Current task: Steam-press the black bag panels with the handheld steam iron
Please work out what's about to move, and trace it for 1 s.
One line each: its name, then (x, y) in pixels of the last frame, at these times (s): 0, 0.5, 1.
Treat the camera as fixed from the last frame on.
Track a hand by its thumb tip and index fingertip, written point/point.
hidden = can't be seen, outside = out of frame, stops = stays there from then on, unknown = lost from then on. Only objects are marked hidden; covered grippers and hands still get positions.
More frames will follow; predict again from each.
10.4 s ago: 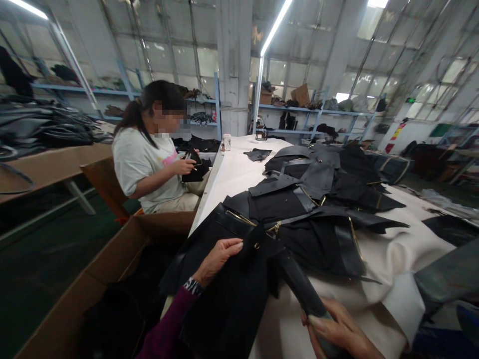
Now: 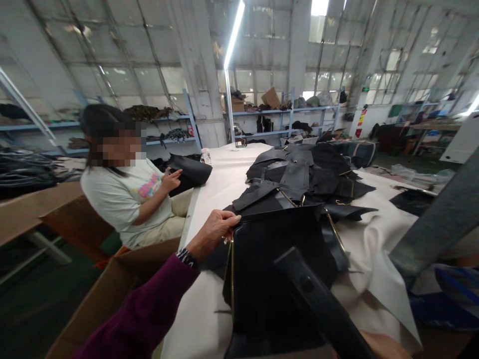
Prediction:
black handheld steam iron: hidden (296, 323) outside
black bag panel with gold zipper: (275, 274) (298, 321) (290, 335)
left hand: (243, 217)/(236, 230) (251, 259)/(241, 277) (239, 274)/(232, 284)

